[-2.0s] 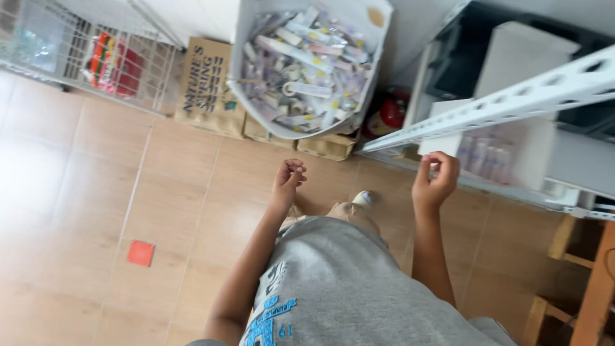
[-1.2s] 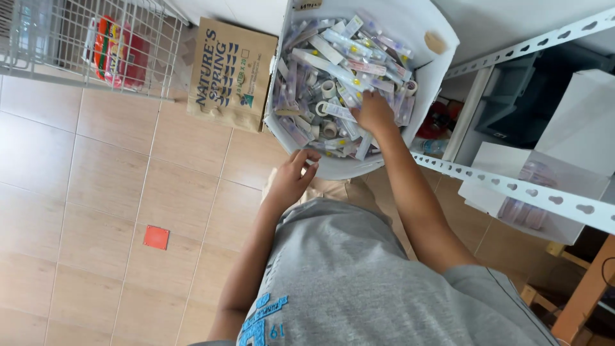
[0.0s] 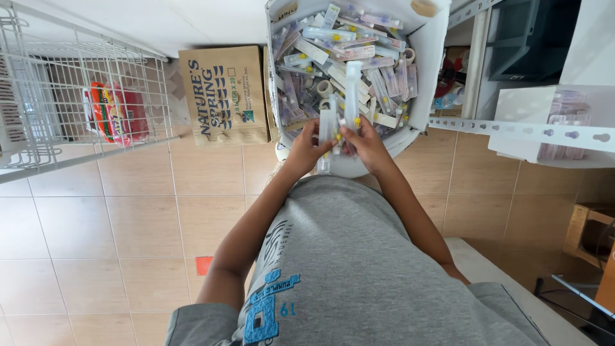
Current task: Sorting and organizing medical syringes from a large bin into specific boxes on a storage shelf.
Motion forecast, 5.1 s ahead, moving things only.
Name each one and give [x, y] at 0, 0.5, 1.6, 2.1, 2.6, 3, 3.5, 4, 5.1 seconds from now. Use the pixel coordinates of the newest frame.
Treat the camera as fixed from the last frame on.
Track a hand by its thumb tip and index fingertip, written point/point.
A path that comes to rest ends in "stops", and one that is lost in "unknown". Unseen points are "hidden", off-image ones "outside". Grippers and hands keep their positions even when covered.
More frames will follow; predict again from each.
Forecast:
bundle of pink and purple syringe packets: [327, 135] [318, 131] [313, 134] [327, 134] [323, 135] [332, 122] [312, 123] [316, 128] [325, 140]
yellow-tipped syringe packet: [352, 96] [352, 117] hidden hidden hidden hidden hidden hidden hidden
few pink syringe packets: hidden hidden hidden [385, 74] [400, 79] [349, 106] hidden hidden hidden
left hand: [336, 144]/[325, 123] [329, 151]/[317, 109] [322, 135]/[324, 138] [339, 137]/[337, 137] [333, 133]/[334, 133] [344, 133]/[336, 107] [326, 126]/[326, 121] [331, 136]/[318, 118] [336, 148]/[322, 113]
right hand: [341, 131]/[343, 120] [334, 154]/[365, 99] [381, 91]/[388, 67] [373, 93]/[388, 89] [394, 83]/[390, 83] [347, 121]/[338, 105] [333, 135]/[332, 110] [385, 118]/[382, 119] [344, 86]/[349, 74]

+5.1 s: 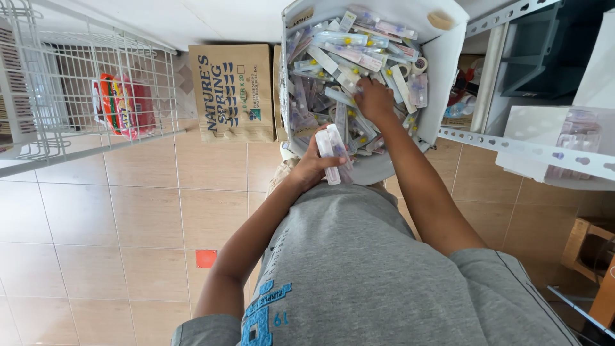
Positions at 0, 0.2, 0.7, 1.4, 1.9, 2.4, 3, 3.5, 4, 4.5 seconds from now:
bundle of pink and purple syringe packets: [332, 154] [312, 143] [292, 133] [300, 138] [296, 138] [295, 138] [292, 140] [291, 140] [292, 139] [303, 127]
small bunch of pink and purple packets: [350, 83] [365, 64] [386, 48] [349, 59] [352, 38] [345, 29] [327, 30] [369, 48] [351, 59] [385, 64]
left hand: [342, 162]/[331, 126] [327, 146]/[325, 133] [301, 129]/[299, 111] [308, 134]/[305, 116] [303, 133]/[301, 117] [303, 133]/[301, 119] [300, 133]/[299, 120] [299, 132]/[298, 118] [300, 134]/[299, 120] [315, 128]/[312, 118]
right hand: [355, 97]/[360, 85] [365, 75]/[373, 67] [388, 58]/[397, 39] [359, 66]/[358, 51] [353, 51]/[354, 39] [353, 55]/[362, 31] [336, 52]/[335, 32] [359, 64]/[364, 54] [346, 78]/[351, 56] [363, 82]/[377, 67]

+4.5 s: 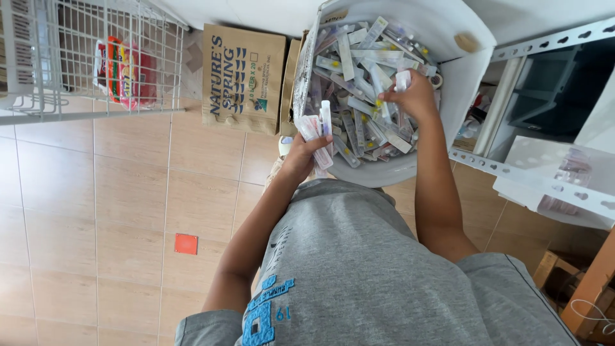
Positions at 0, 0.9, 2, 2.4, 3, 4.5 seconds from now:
bundle of pink and purple syringe packets: [316, 135] [317, 144] [300, 150] [334, 151] [335, 162] [342, 165]
small bunch of pink and purple packets: [403, 83] [355, 71] [369, 61] [356, 134] hidden hidden
left hand: [328, 137]/[326, 126] [323, 149]/[324, 135] [313, 147]/[312, 137] [344, 165]/[344, 138] [330, 162]/[337, 141] [355, 186]/[347, 148]
right hand: [379, 97]/[394, 84] [354, 90]/[360, 73] [360, 64]/[371, 52] [349, 142]/[346, 131] [352, 153]/[351, 128] [377, 154]/[354, 126]

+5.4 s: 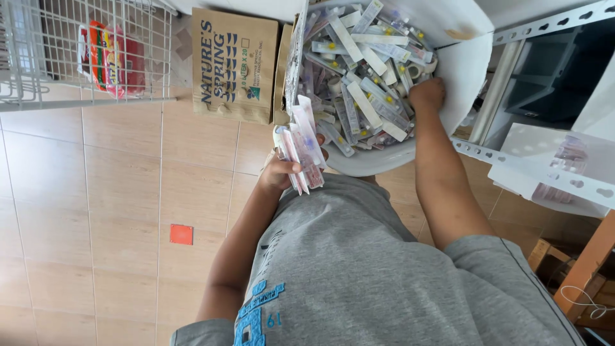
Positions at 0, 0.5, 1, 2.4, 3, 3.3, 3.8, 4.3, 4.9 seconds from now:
bundle of pink and purple syringe packets: [301, 147] [300, 145] [308, 150] [316, 150] [316, 147] [314, 147] [309, 145] [303, 144] [298, 138]
handful of purple syringe packets: hidden [413, 86] [391, 115] [396, 111] [428, 77] [394, 115] [363, 159] [377, 122] [380, 126]
left hand: [299, 169]/[315, 133] [299, 169]/[315, 133] [304, 173]/[320, 134] [312, 171]/[328, 133] [310, 165]/[329, 131] [309, 164]/[328, 128] [301, 161]/[321, 131] [298, 160]/[316, 130] [290, 152]/[309, 124]
right hand: [418, 87]/[439, 78] [419, 99]/[430, 84] [401, 135]/[397, 119] [401, 135]/[394, 126] [410, 96]/[416, 82] [394, 130]/[395, 107] [369, 171]/[364, 157] [380, 142]/[378, 120] [397, 131]/[384, 114]

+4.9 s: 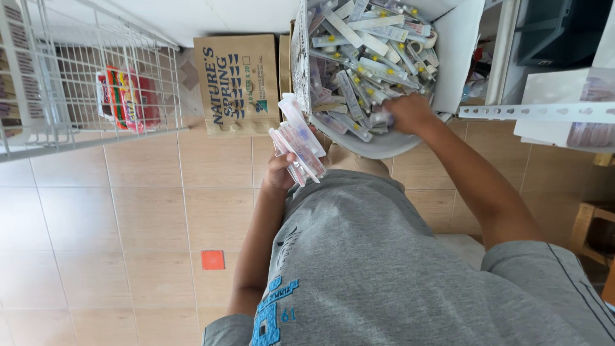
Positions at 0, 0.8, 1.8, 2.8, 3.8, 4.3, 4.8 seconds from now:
bundle of pink and purple syringe packets: [298, 142] [388, 180] [551, 235] outside outside outside [610, 259]
handful of purple syringe packets: [381, 119] [530, 189] outside outside hidden hidden outside
wrapped orange-capped syringe: hidden [506, 164] outside outside hidden hidden hidden
left hand: [292, 157]/[307, 128] [375, 187]/[395, 166] [557, 225]/[569, 235] outside outside outside [591, 281]/[607, 264]
right hand: [399, 120]/[383, 107] [545, 176]/[557, 163] outside outside unknown

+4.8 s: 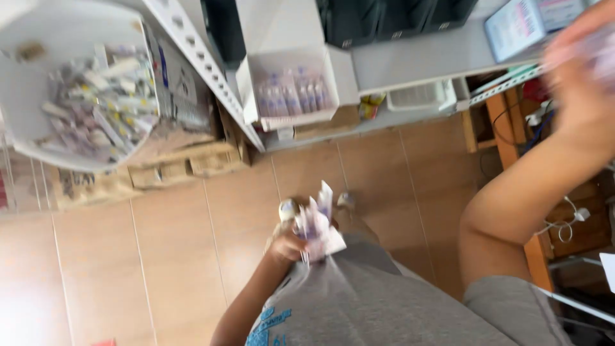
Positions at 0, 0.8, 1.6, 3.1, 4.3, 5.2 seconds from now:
bundle of pink and purple syringe packets: [318, 226] [296, 227] [247, 224] [291, 196] [274, 158] [252, 154]
handful of purple syringe packets: [598, 56] [365, 199] [343, 212] [369, 107] [334, 97] [290, 82]
single pink syringe packet: hidden [334, 195] hidden [347, 121] hidden hidden
left hand: [305, 252]/[320, 231] [298, 241]/[302, 218] [254, 233]/[240, 220] [295, 210]/[293, 191] [277, 169]/[275, 150] [254, 166]/[254, 148]
right hand: [498, 78]/[548, 43] [365, 209]/[366, 196] [344, 215]/[349, 210] [356, 115]/[362, 103] [322, 91]/[322, 90] [289, 90]/[288, 79]

